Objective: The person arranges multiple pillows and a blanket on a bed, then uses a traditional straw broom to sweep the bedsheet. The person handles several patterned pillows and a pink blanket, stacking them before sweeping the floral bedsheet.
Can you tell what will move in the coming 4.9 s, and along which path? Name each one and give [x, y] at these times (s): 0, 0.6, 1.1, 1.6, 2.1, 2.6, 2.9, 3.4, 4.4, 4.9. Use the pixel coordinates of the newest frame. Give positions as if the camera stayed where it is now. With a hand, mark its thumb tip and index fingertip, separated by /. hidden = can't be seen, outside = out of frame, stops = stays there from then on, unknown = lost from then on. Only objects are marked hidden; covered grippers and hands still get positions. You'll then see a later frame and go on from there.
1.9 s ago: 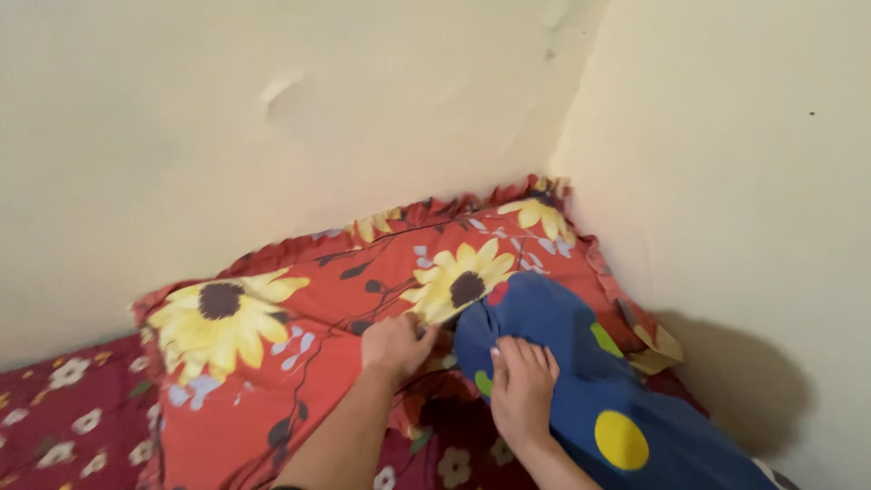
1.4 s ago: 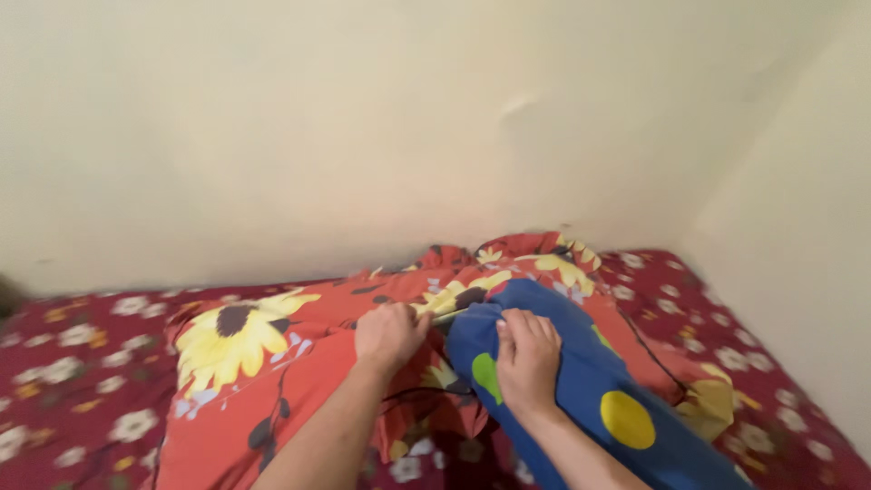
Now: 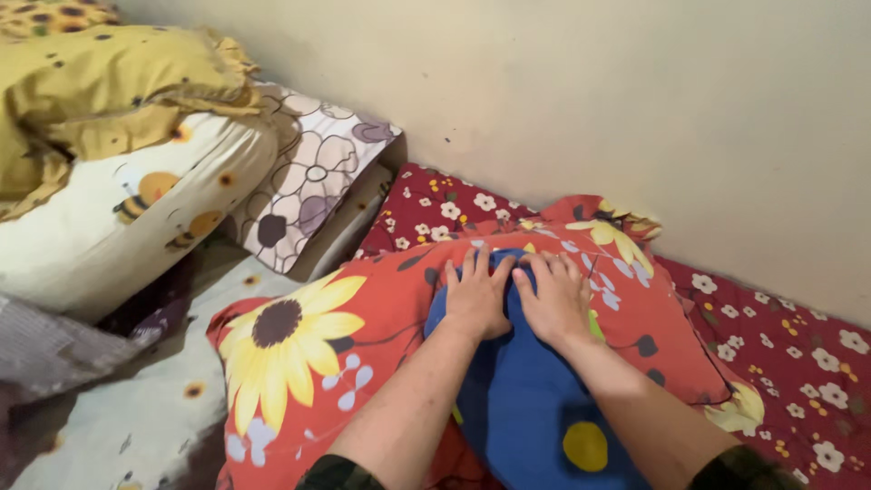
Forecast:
blue polka-dot bolster: [544, 408] [544, 408] [544, 408] [544, 408] [544, 408] [549, 443] [499, 385] [11, 157] outside outside
left hand: [504, 326]/[509, 252] [500, 316]/[516, 247] [500, 254]/[494, 194] [475, 316]/[487, 248] [447, 364]/[481, 304] [458, 350]/[458, 317] [368, 285]/[376, 274] outside outside outside
right hand: [516, 272]/[527, 258] [522, 300]/[534, 276] [509, 253]/[518, 219] [523, 316]/[539, 271] outside/[675, 412] [658, 462]/[658, 436] [632, 333]/[629, 308] [276, 133]/[257, 108] outside outside

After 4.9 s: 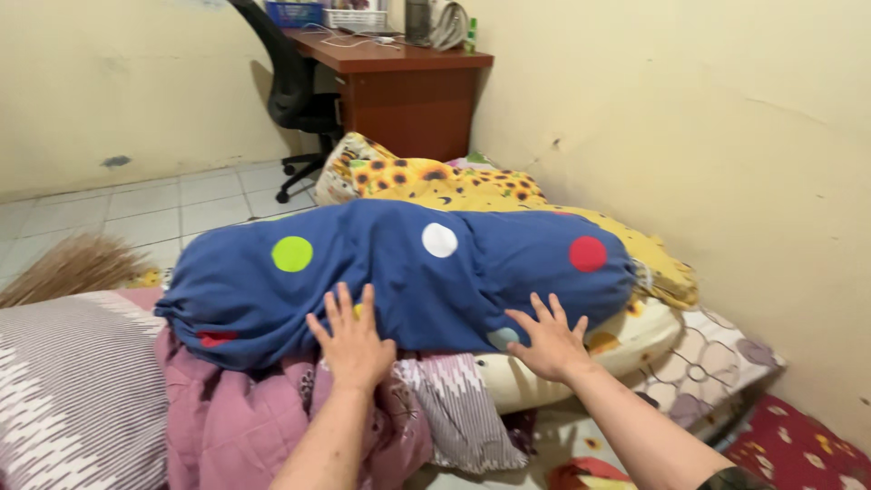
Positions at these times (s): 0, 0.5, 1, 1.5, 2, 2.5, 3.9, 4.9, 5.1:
red sunflower pillow: [592, 476] [592, 476] [592, 476] [592, 476] outside outside outside [588, 221] [565, 201]
left hand: [385, 340]/[365, 284] [562, 382]/[562, 307] outside/[751, 448] outside outside outside [690, 454]/[694, 457] [494, 173]/[492, 182] [470, 161]/[468, 169]
right hand: [510, 350]/[509, 313] [620, 384]/[620, 337] outside/[849, 479] outside outside outside outside [708, 208]/[709, 217] [677, 184]/[686, 195]

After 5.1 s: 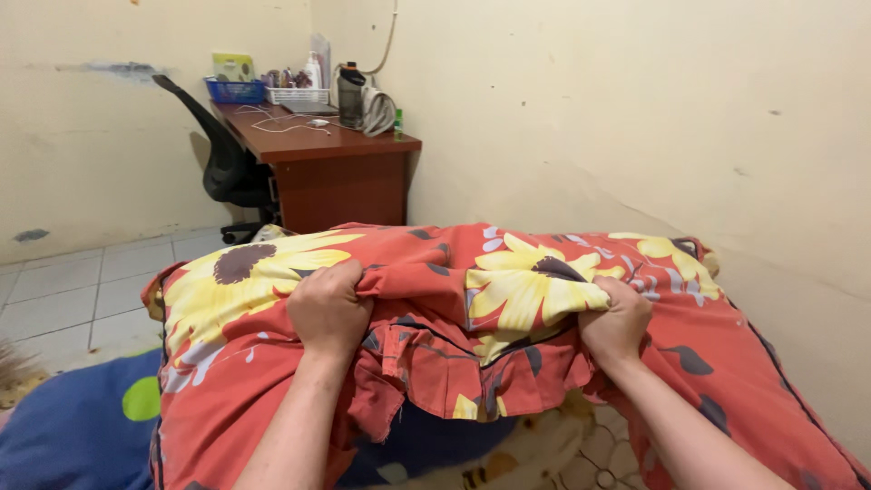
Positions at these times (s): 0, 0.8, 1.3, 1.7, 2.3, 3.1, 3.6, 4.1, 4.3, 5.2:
red sunflower pillow: [456, 327] [413, 356] [150, 361] stops
left hand: [356, 276]/[352, 287] [375, 353]/[374, 330] [459, 372]/[439, 326] [417, 409]/[383, 356] outside unknown
right hand: [588, 287]/[598, 300] [547, 379]/[548, 371] [511, 361]/[515, 335] [436, 401]/[432, 361] outside unknown

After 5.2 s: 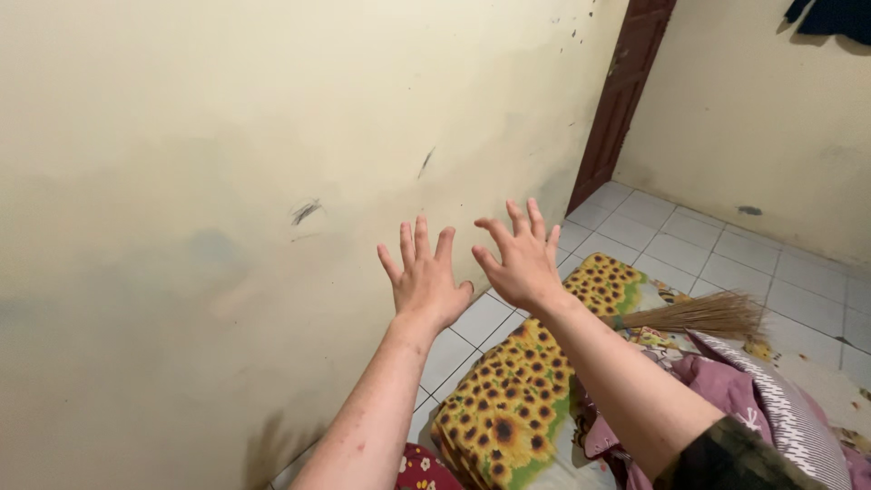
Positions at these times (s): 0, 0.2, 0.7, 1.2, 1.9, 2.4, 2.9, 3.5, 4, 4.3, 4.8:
left hand: [465, 288]/[446, 229] [459, 278]/[442, 221] [439, 254]/[439, 200] [442, 251]/[448, 199] [472, 222]/[488, 178] [501, 205]/[521, 164] [520, 219]/[546, 185] [544, 222]/[569, 190] [579, 226]/[599, 198] [583, 239]/[602, 212] [609, 248]/[622, 226]
right hand: [475, 250]/[477, 225] [465, 245]/[471, 221] [460, 240]/[474, 220] [474, 240]/[492, 224] [509, 209]/[529, 195] [539, 181]/[559, 168] [554, 195]/[577, 184] [578, 215]/[599, 204] [617, 217]/[634, 208] [620, 238]/[636, 230] [631, 245]/[645, 240]

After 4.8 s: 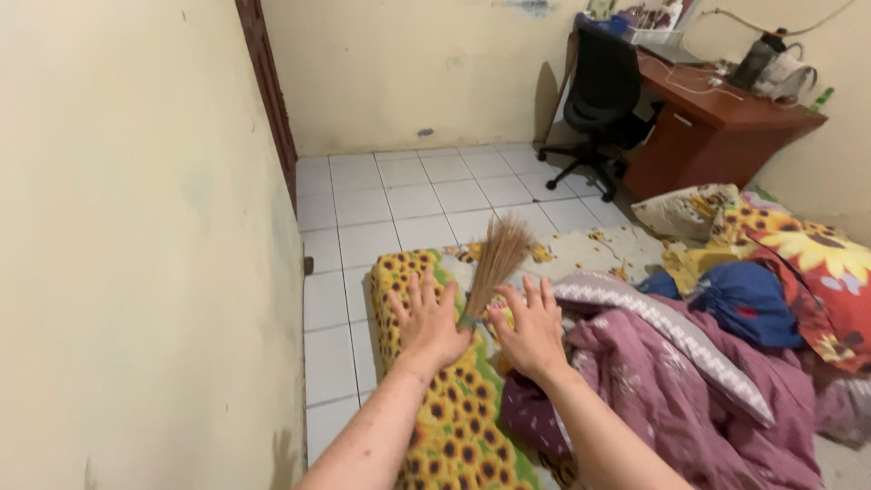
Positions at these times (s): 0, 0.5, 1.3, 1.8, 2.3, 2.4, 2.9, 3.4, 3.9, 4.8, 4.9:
straw broom: [493, 268] [493, 268] [493, 268] [493, 268] [491, 280] [489, 283] [503, 288] [526, 250] [614, 260] outside outside
left hand: [469, 332]/[452, 283] [476, 299]/[470, 261] [479, 329]/[475, 302] [489, 328]/[474, 312] [489, 341]/[472, 325] [486, 351]/[475, 335] [498, 337]/[493, 329] [535, 295]/[523, 296] [623, 322]/[599, 316] outside outside
right hand: [493, 311]/[497, 287] [484, 285]/[489, 265] [485, 309]/[489, 296] [485, 327]/[491, 314] [489, 326]/[499, 321] [485, 328]/[499, 325] [492, 331]/[519, 317] [517, 322]/[548, 301] [597, 349]/[639, 315] outside outside

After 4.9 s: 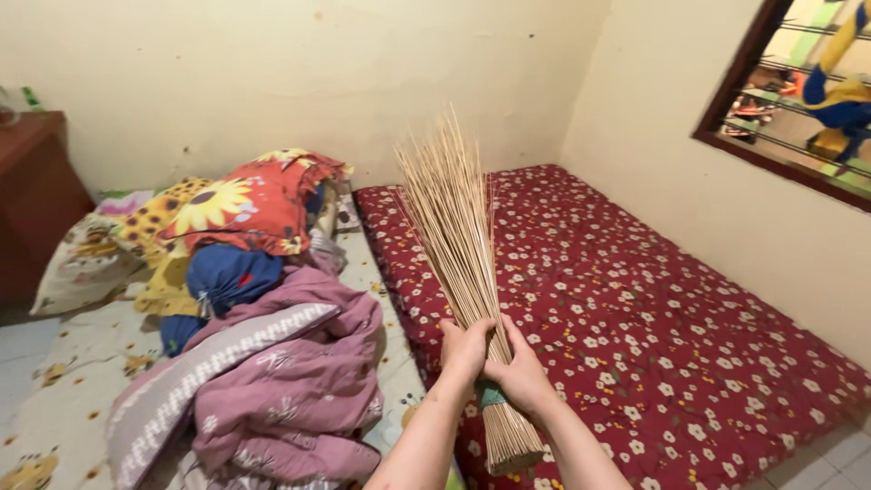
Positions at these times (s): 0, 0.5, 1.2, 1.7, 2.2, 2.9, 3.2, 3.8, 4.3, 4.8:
straw broom: [467, 286] [604, 242] [720, 223] [715, 191] [692, 156] [641, 189] [621, 209] [586, 234] [571, 226] [574, 228]
left hand: [489, 319]/[456, 321] [608, 280]/[574, 283] [713, 263]/[677, 266] [706, 225]/[676, 232] [688, 186]/[661, 195] [640, 211]/[620, 217] [622, 228]/[603, 231] [586, 255]/[574, 257] [571, 252]/[562, 253] [546, 255]/[538, 250]
right hand: [478, 363]/[499, 315] [610, 317]/[621, 271] [712, 296]/[725, 262] [708, 251]/[715, 225] [691, 205]/[695, 187] [648, 227]/[648, 209] [631, 242]/[631, 224] [596, 266]/[594, 251] [582, 262]/[583, 246] [579, 263]/[584, 247]

